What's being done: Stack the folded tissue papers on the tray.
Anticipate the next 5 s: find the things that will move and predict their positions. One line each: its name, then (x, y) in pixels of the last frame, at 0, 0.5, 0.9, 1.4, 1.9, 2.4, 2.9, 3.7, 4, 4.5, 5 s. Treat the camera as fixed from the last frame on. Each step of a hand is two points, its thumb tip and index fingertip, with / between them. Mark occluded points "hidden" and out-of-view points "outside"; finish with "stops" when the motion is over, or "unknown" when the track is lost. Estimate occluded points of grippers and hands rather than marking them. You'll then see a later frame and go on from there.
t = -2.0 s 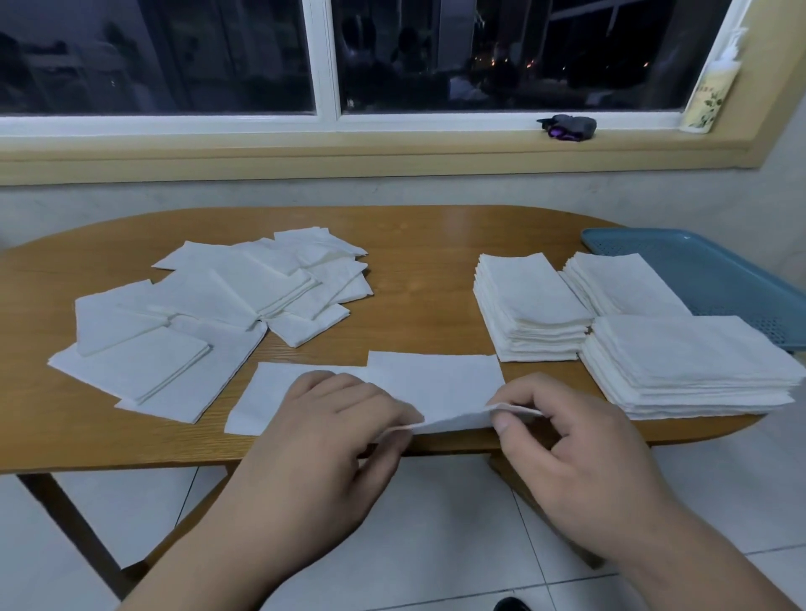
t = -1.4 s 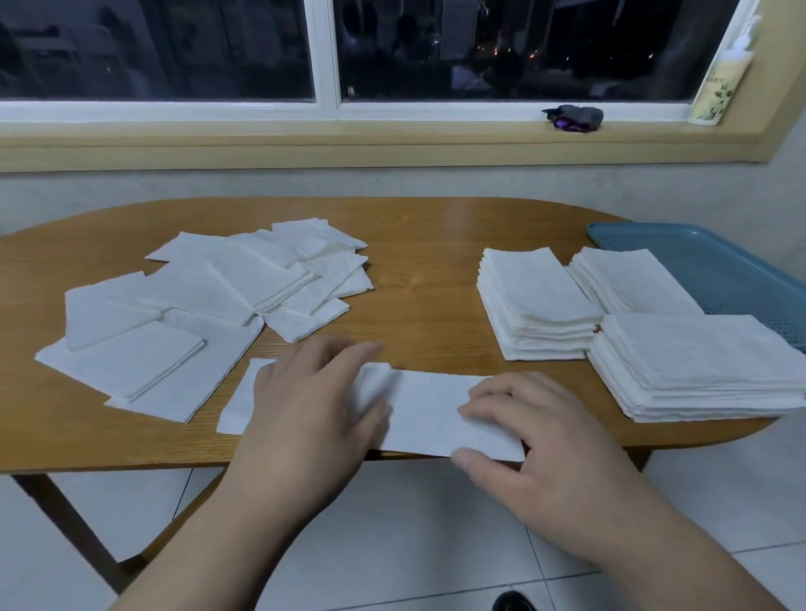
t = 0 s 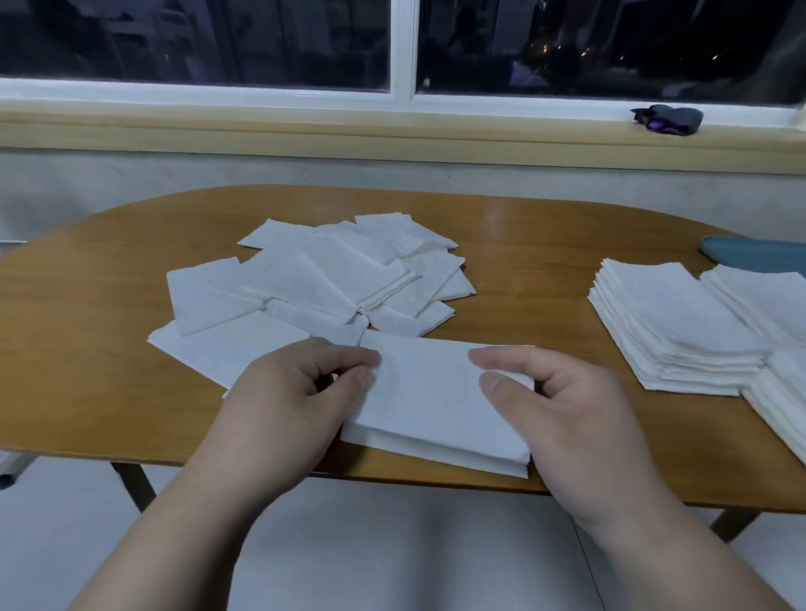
white folded tissue: (438, 397) (440, 410) (434, 401) (431, 410) (432, 418) (446, 425) stops
white folded tissue: (227, 350) (227, 350) (227, 350) (227, 350) (227, 350) (227, 350) (227, 350) (227, 350) (226, 352) (226, 347) (279, 252)
left hand: (366, 362)/(383, 359) (368, 384)/(391, 371) (355, 372)/(380, 359) (367, 390)/(379, 378) (379, 445)/(382, 446) (352, 462)/(358, 453) (299, 452)/(305, 456) (300, 454)/(308, 456) (301, 452)/(303, 456) (302, 450)/(317, 445) (300, 446)/(306, 452)
right hand: (486, 372)/(468, 357) (488, 395)/(468, 372) (481, 386)/(464, 361) (478, 406)/(472, 381) (489, 419)/(454, 402) (372, 342)/(349, 340) (241, 320)/(227, 323) (240, 376)/(241, 385) (242, 387)/(238, 385) (230, 357)/(234, 366) (313, 181)/(299, 191)

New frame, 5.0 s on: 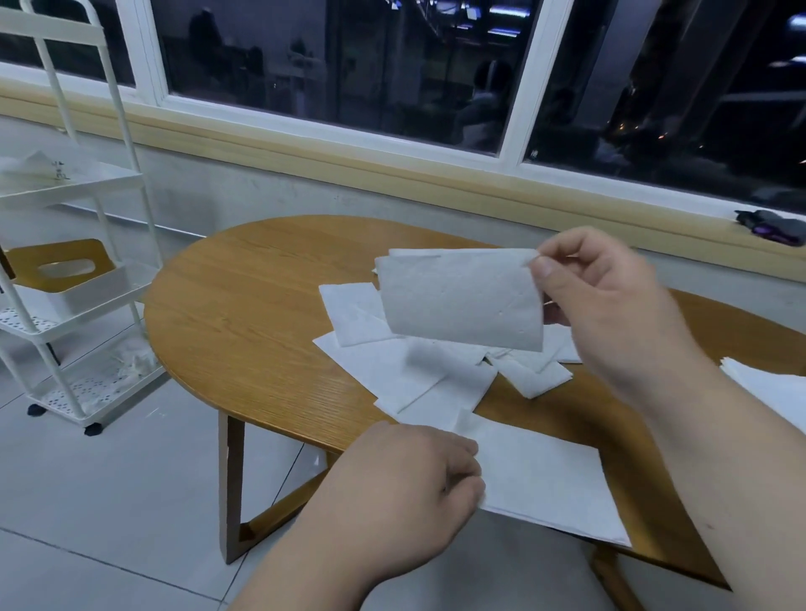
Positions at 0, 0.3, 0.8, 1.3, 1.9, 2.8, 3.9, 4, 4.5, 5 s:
white folded tissue: (462, 299) (613, 405) (656, 477) (666, 455) (625, 473) (586, 491) (597, 489) (596, 489) (561, 496) (561, 496)
left hand: (477, 468)/(464, 474) (501, 478)/(485, 485) (561, 512)/(545, 516) (605, 489)/(626, 485) (567, 457)/(605, 449) (551, 481)/(569, 473) (576, 512)/(562, 491) (575, 513)/(565, 496) (540, 507)/(525, 502) (518, 490)/(515, 494)
right hand: (534, 256)/(524, 263) (712, 354)/(692, 361) (736, 470)/(707, 421) (765, 423)/outside (708, 459)/(708, 430) (653, 497)/(634, 469) (681, 518)/(639, 453) (667, 513)/(638, 457) (552, 424)/(527, 408) (434, 370)/(451, 372)

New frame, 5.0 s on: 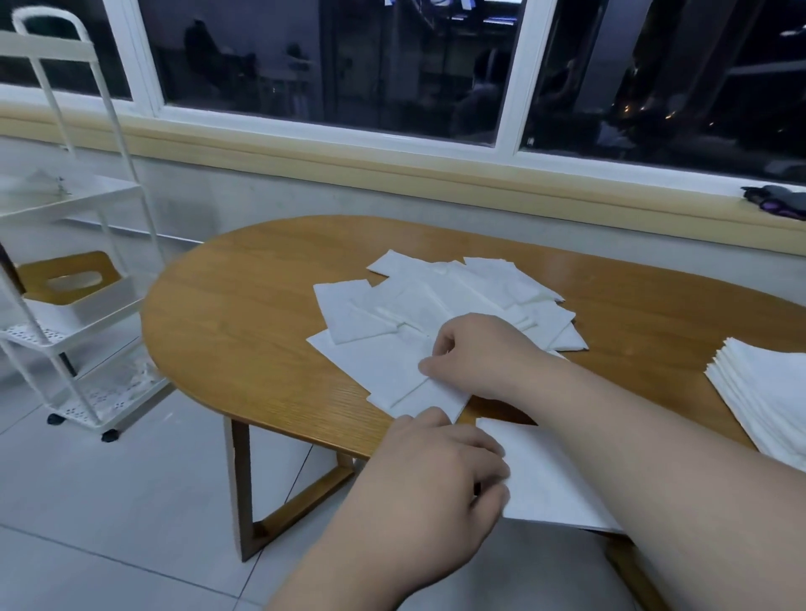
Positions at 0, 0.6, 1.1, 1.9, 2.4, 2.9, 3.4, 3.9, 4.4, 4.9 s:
white folded tissue: (375, 367) (377, 364) (432, 352) (616, 420) (590, 441) (582, 464) (567, 468) (571, 468) (564, 471) (562, 470)
left hand: (508, 479)/(507, 483) (508, 475)/(504, 480) (508, 472)/(509, 476) (511, 457)/(516, 464) (526, 425)/(540, 359) (532, 459)/(557, 436) (521, 461)/(537, 458) (547, 477)/(544, 466) (539, 477)/(539, 472) (538, 477)/(536, 469)
right hand: (427, 363)/(445, 365) (433, 363)/(436, 366) (482, 327)/(479, 304) (686, 416)/(695, 369) (636, 424)/(642, 381) (636, 439)/(627, 408) (633, 448)/(607, 428) (632, 482)/(606, 474) (628, 487)/(603, 472) (623, 488)/(605, 475)

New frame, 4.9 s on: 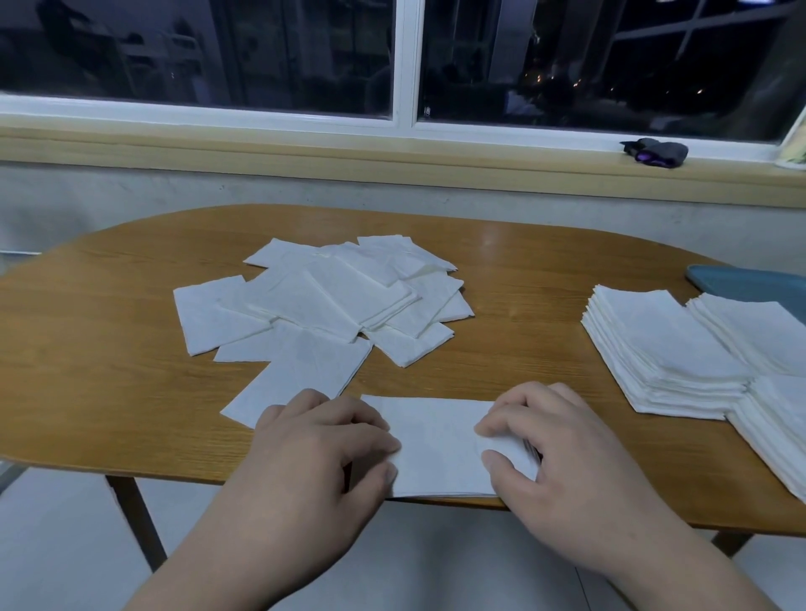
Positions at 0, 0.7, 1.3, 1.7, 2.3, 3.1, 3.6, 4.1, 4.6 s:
white folded tissue: (441, 446) (442, 442) (461, 455) stops
white creased tissue: (363, 265) (363, 265) (363, 265) (363, 265) (371, 271) (482, 421) (496, 416) (484, 396) (470, 377)
left hand: (393, 464)/(401, 454) (392, 460)/(400, 448) (383, 452)/(396, 442) (378, 445)/(392, 437) (377, 442)/(394, 427) (435, 476)/(436, 435) (451, 454)/(465, 427) (400, 426)/(436, 399) (418, 377)/(413, 324)
right hand: (487, 455)/(475, 444) (487, 449)/(472, 441) (446, 361)/(434, 363) (389, 284)/(393, 269) (415, 257)/(412, 270) (592, 469)/(591, 474) (594, 465)/(590, 464) (579, 442)/(570, 438) (537, 354)/(523, 353)

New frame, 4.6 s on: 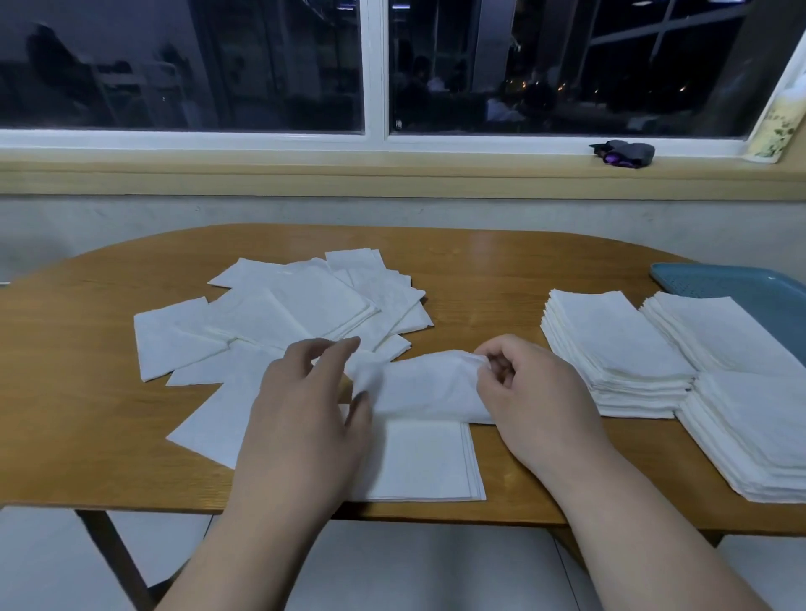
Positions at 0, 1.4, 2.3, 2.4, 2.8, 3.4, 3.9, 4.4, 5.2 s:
white creased tissue: (422, 388) (425, 389) (432, 391) (408, 412) (385, 418) (376, 430) (371, 442) stops
left hand: (362, 392)/(357, 339) (362, 424)/(390, 410) (379, 341)/(376, 345) (363, 350)/(366, 353) (345, 394)/(355, 330) (328, 406)/(341, 397) (324, 411)/(335, 400) (321, 418)/(330, 403) (311, 425)/(333, 407)
right hand: (483, 363)/(470, 362) (481, 407)/(474, 415) (486, 342)/(487, 337) (454, 380)/(452, 342) (443, 377)/(425, 333) (441, 392)/(414, 361) (436, 416)/(417, 415) (441, 422)/(420, 422) (441, 433)/(424, 435)

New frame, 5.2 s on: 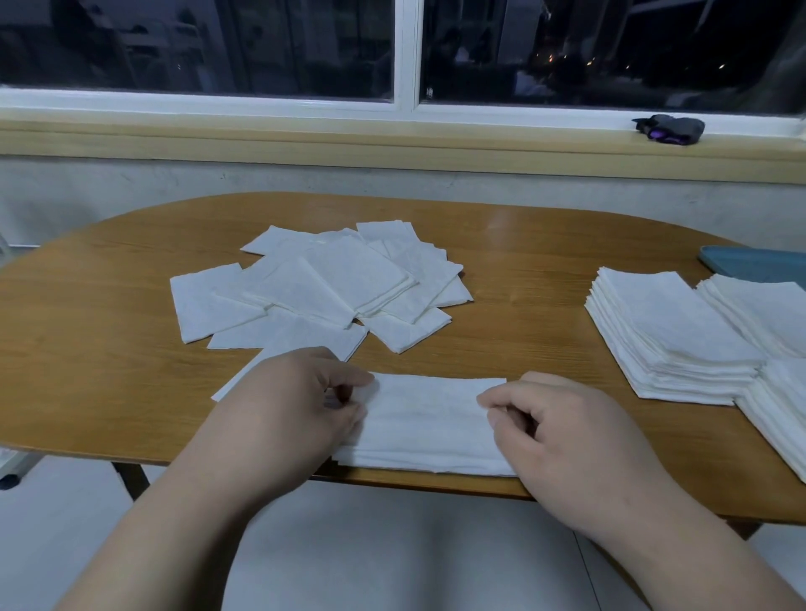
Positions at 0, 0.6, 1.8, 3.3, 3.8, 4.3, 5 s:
white creased tissue: (426, 418) (431, 421) (522, 513) (679, 291) (666, 298) stops
small stack of white tissues: (426, 441) (431, 431) (533, 533) (683, 298) (665, 304) stops
left hand: (358, 393)/(380, 377) (391, 419)/(412, 413) (464, 516)/(498, 511) (658, 304)/(657, 278) (633, 323)/(623, 306) (391, 356)/(394, 346) (342, 324)/(352, 323)
right hand: (493, 407)/(473, 409) (478, 426)/(453, 420) (562, 531)/(532, 452) (721, 297)/(684, 266) (649, 300)/(621, 283) (414, 318)/(401, 307) (396, 264)/(390, 268)

